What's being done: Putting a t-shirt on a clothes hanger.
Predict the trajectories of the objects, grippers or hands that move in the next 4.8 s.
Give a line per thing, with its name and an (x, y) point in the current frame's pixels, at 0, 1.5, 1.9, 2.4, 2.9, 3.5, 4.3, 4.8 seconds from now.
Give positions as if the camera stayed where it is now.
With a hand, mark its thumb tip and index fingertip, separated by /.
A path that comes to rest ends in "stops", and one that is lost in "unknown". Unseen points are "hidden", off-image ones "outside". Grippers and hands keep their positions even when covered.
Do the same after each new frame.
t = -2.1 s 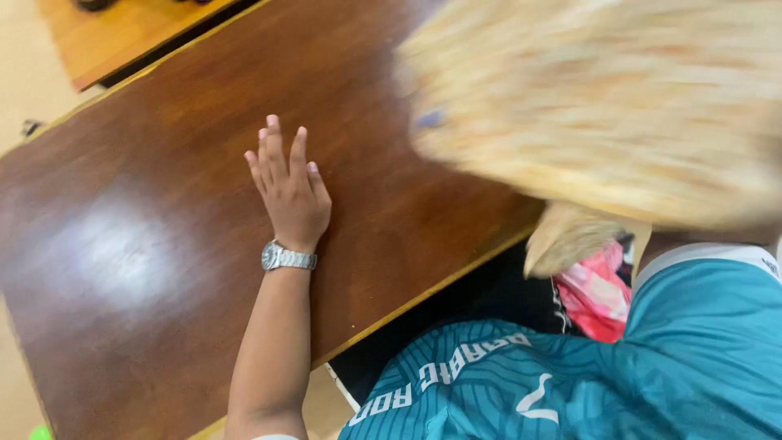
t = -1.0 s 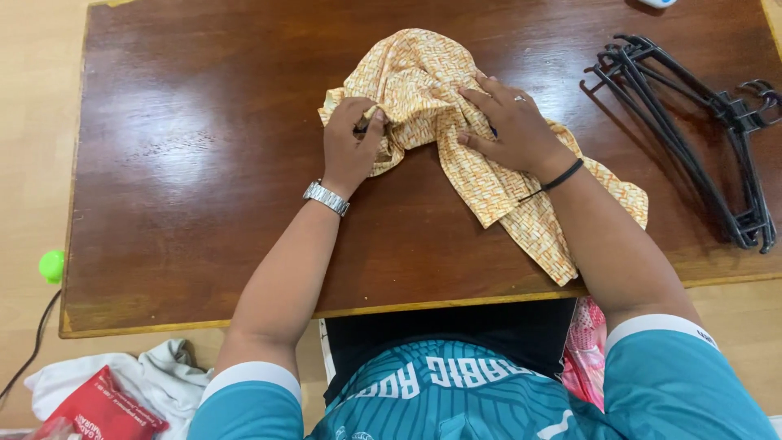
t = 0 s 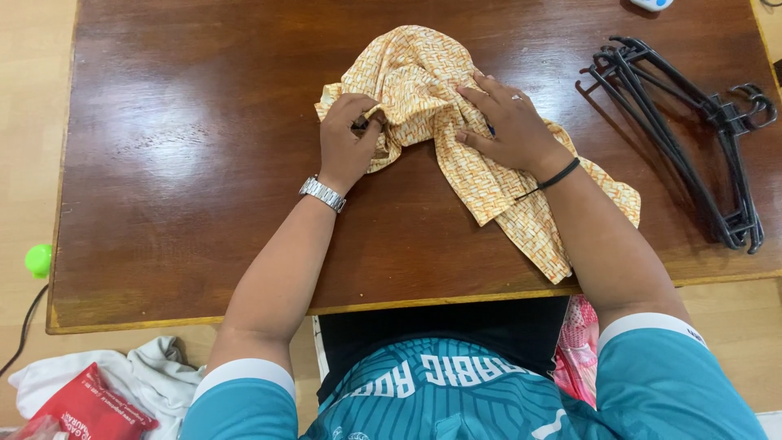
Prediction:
yellow patterned t-shirt with red and blue logo: (442, 125) (489, 353) (415, 152) (415, 155) (415, 154) (415, 155) (418, 137) (420, 127)
left hand: (377, 118)/(379, 106) (243, 197)/(257, 190) (335, 119)/(306, 84) (357, 140)/(336, 105) (338, 134)/(341, 125) (324, 136)/(333, 122) (295, 109)/(277, 80) (236, 124)/(222, 83)
right hand: (459, 136)/(459, 89) (764, 193)/(703, 173) (497, 98)/(495, 78) (477, 126)/(491, 92) (489, 113)/(530, 93) (495, 153)/(550, 164) (512, 116)/(525, 65) (637, 76)/(634, 61)

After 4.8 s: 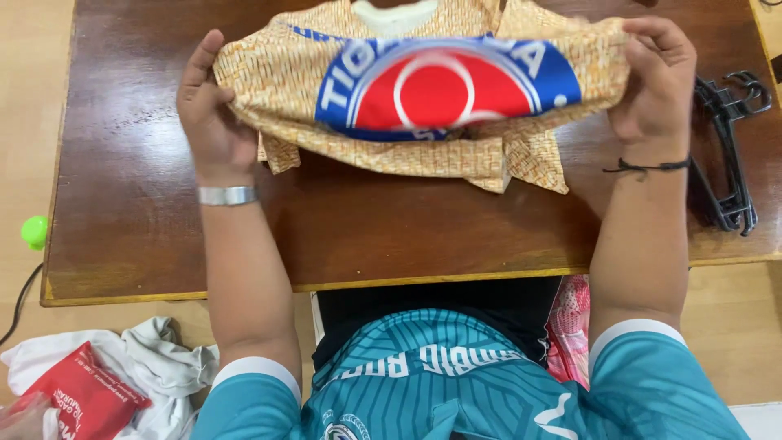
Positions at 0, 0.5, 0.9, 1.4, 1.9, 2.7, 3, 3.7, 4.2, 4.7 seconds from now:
left hand: (234, 91)/(222, 47) (260, 8)/outside (372, 127)/(357, 90) stops
right hand: (633, 51)/(629, 35) (573, 25)/(554, 13) (471, 114)/(481, 72) (475, 116)/(482, 75) stops

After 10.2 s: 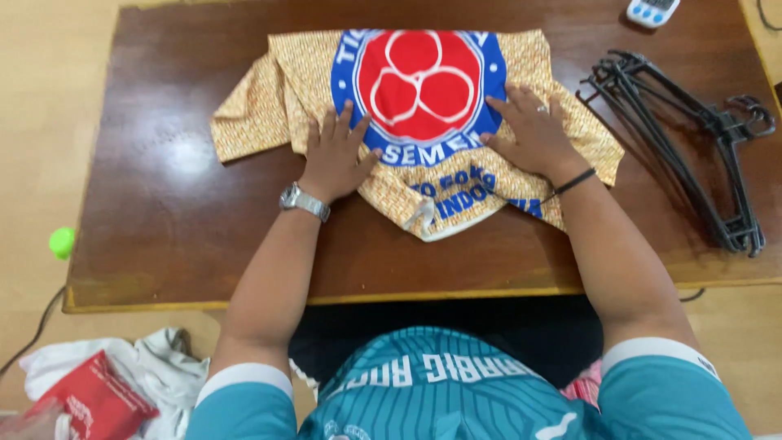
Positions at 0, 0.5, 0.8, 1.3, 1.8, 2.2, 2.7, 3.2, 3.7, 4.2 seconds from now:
left hand: (379, 154)/(369, 116) (378, 154)/(367, 118) (375, 149)/(358, 107) (371, 150)/(373, 149) (407, 198)/(414, 189) (401, 204)/(406, 198) (390, 184)/(392, 179) (402, 160)/(375, 167) (378, 175)/(378, 168) (391, 155)/(390, 156)

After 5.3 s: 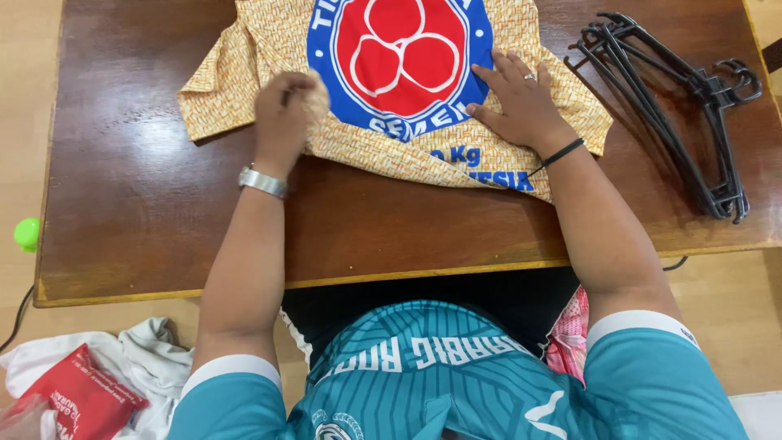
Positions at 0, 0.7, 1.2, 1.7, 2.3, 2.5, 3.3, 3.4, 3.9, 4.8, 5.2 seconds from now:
left hand: (300, 95)/(316, 89) (338, 119)/(345, 114) (337, 118)/(348, 114) (337, 118)/(347, 114) (338, 119)/(347, 114) (337, 119)/(347, 114) (348, 119)/(348, 114) stops

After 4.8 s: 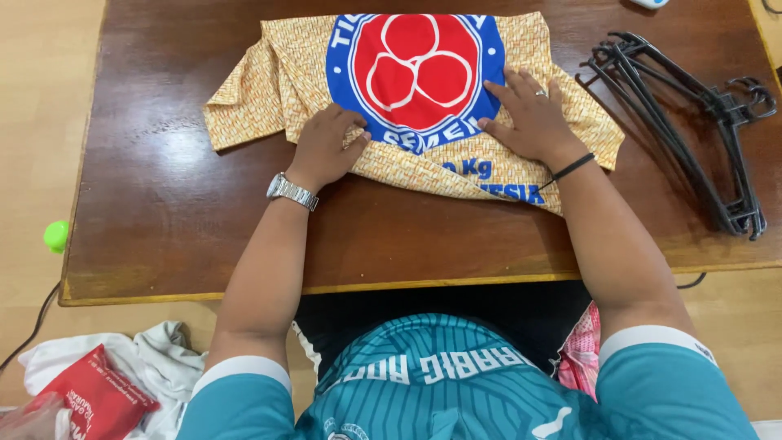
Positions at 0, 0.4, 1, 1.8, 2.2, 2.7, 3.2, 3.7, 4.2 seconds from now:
yellow patterned t-shirt with red and blue logo: (415, 106) (414, 103) (409, 85) (414, 113) (414, 109) (416, 97) (411, 95) stops
left hand: (366, 132)/(362, 123) (366, 132)/(363, 122) (357, 136)/(361, 118) (333, 110)/(343, 87) (337, 106)/(344, 91) (336, 90)/(330, 63) (258, 55)/(248, 45) (356, 97)/(356, 99) (356, 108)/(358, 101)
right hand: (480, 118)/(487, 79) (480, 117)/(487, 78) (479, 117)/(485, 78) (478, 117)/(486, 80) (477, 116)/(485, 78) (398, 181)/(399, 86) (454, 111)/(445, 94) (507, 106)/(488, 82) (504, 107)/(487, 84)

